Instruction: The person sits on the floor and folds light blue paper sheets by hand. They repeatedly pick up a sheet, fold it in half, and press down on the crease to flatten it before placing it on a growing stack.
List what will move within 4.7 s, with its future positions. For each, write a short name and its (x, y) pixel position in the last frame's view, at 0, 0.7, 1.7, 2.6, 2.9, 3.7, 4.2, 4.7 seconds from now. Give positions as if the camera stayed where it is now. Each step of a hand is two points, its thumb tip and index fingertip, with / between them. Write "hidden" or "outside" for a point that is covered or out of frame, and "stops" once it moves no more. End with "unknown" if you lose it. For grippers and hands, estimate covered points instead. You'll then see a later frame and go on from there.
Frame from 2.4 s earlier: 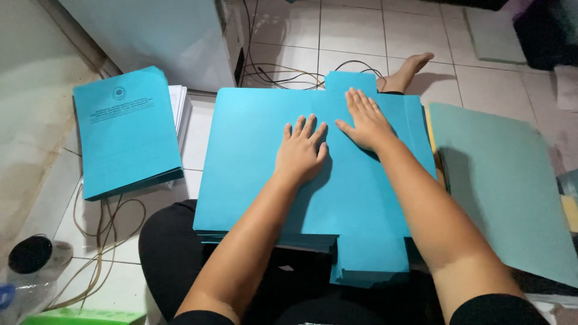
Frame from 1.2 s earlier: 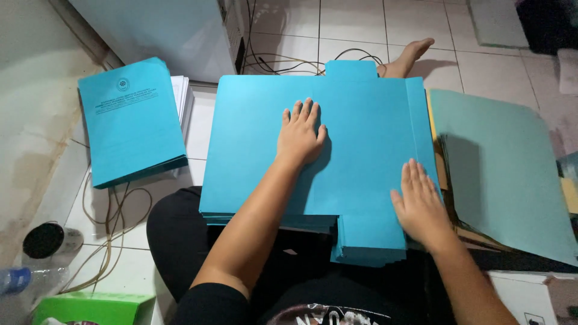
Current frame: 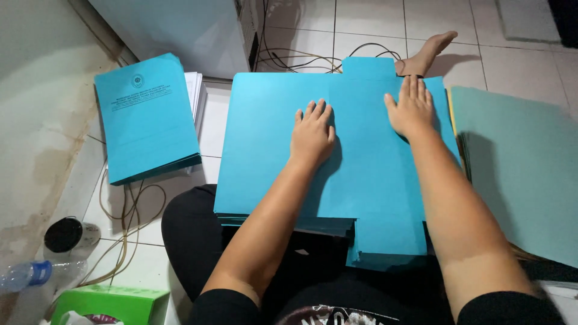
left hand: (329, 127)/(329, 107) (339, 211)/(336, 182) (343, 152)/(337, 128) (330, 160)/(326, 134) (332, 160)/(326, 134) (344, 228)/(347, 178) (322, 181)/(319, 159) (199, 142)/(191, 130)
right hand: (385, 95)/(407, 79) (405, 131)/(427, 110) (407, 134)/(428, 112) (336, 111)/(345, 86) (386, 97)/(407, 74) (408, 174)/(421, 149) (314, 123)/(317, 99) (253, 163)/(244, 140)

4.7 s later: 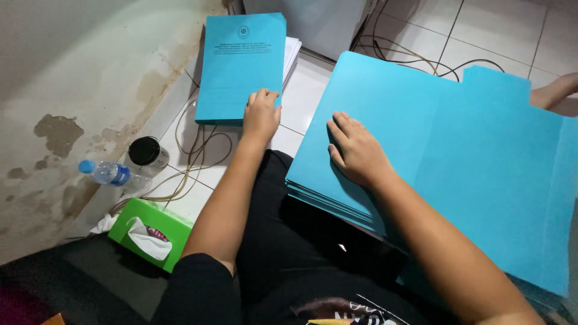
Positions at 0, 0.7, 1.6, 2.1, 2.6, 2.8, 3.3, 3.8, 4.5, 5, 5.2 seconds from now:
light blue printed paper folder: (241, 68) (241, 68) (472, 128) (487, 181) (484, 179) (485, 177) (494, 176) (452, 159) (425, 166) (427, 164) (429, 162)
left hand: (279, 109)/(277, 96) (270, 104)/(268, 106) (452, 260)/(472, 244) (427, 172)/(432, 142) (422, 181)/(428, 142) (420, 182)/(426, 142) (420, 169)/(427, 141) (429, 159)/(426, 138) (433, 130)/(453, 103) (435, 137)/(446, 118) (434, 136)/(445, 119)
right hand: (330, 147)/(329, 121) (329, 144)/(326, 121) (493, 193)/(506, 165) (527, 228)/(557, 205) (534, 224)/(568, 207) (539, 223)/(572, 205) outside/(574, 184) (458, 179)/(440, 163) (416, 185)/(408, 168) (479, 211)/(491, 180) (516, 231)/(516, 192)

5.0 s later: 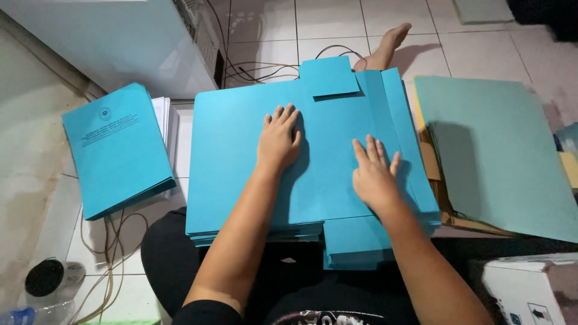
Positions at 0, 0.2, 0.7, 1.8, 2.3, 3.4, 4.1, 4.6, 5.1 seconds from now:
left hand: (296, 130)/(298, 112) (296, 130)/(297, 112) (293, 132)/(297, 114) (310, 135)/(306, 114) (309, 136)/(305, 114) (307, 100)/(295, 84) (309, 150)/(308, 126) (294, 80)/(283, 98) (299, 90)/(296, 97)
right hand: (361, 172)/(357, 143) (391, 174)/(377, 143) (405, 204)/(389, 167) (375, 168)/(382, 141) (361, 100)/(372, 80) (361, 98)/(372, 80) (349, 165)/(357, 130) (360, 200)/(361, 165) (366, 211)/(365, 176)

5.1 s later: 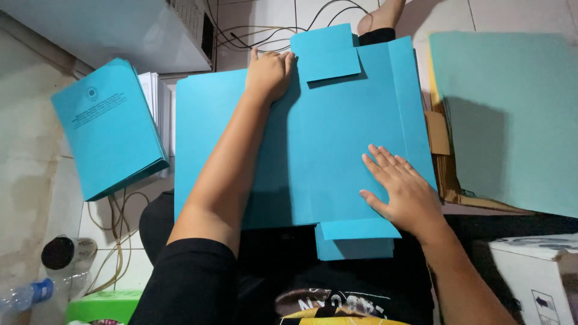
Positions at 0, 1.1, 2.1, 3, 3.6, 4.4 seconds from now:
light blue printed paper folder: (300, 140) (298, 140) (309, 138) (303, 132) (308, 134) (312, 135)
left hand: (292, 56)/(290, 64) (299, 101)/(295, 75) (295, 105)/(288, 79) (290, 100)/(283, 77) (297, 98)/(284, 75) (310, 72)/(289, 52)
right hand: (363, 193)/(364, 155) (303, 217)/(307, 172) (296, 71)/(315, 51) (300, 75)/(316, 46) (337, 88)/(365, 56) (334, 84)/(365, 52)

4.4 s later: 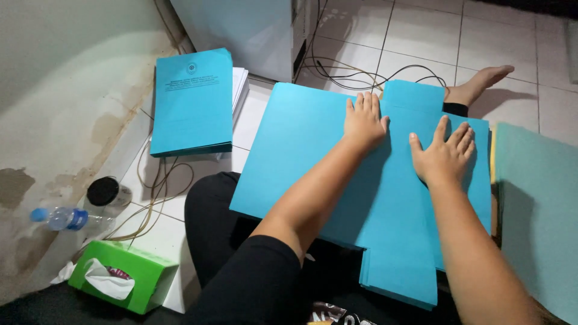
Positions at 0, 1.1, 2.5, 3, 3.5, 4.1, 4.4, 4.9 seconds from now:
light blue printed paper folder: (370, 170) (367, 178) (360, 176) (367, 173) (367, 185) (300, 179) stops
left hand: (388, 116)/(375, 94) (377, 148)/(369, 122) (377, 146)/(364, 119) (375, 116)/(366, 92) (355, 196)/(356, 166) (329, 191)/(325, 170) (263, 149)/(264, 143) (228, 133)/(214, 130)
right hand: (413, 133)/(449, 116) (439, 213)/(477, 190) (428, 142)/(462, 128) (428, 143)/(463, 129) (428, 142)/(462, 128) (327, 155)/(337, 129) (269, 155)/(271, 131) (248, 156)/(255, 133)

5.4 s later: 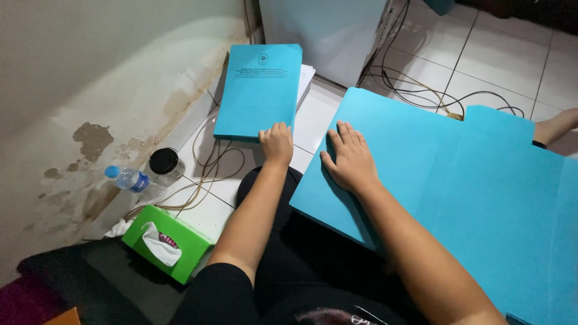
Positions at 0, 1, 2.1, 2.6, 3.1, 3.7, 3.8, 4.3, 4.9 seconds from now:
light blue printed paper folder: (259, 91) (260, 95) (500, 233) (498, 227) (489, 221) (488, 218) (490, 218) (493, 214) (501, 209)
left hand: (288, 129)/(284, 134) (279, 135)/(283, 123) (430, 195)/(440, 173) (433, 199)/(440, 170) (431, 197)/(435, 164) (428, 203)/(437, 169) (428, 204)/(436, 169) (430, 203)/(438, 169) (424, 200)/(438, 170)
right hand: (321, 152)/(328, 133) (322, 153)/(330, 134) (557, 278)/outside (557, 269)/outside (547, 270)/(575, 246) (548, 268)/outside (549, 267)/outside (545, 263)/outside outside/(566, 238)

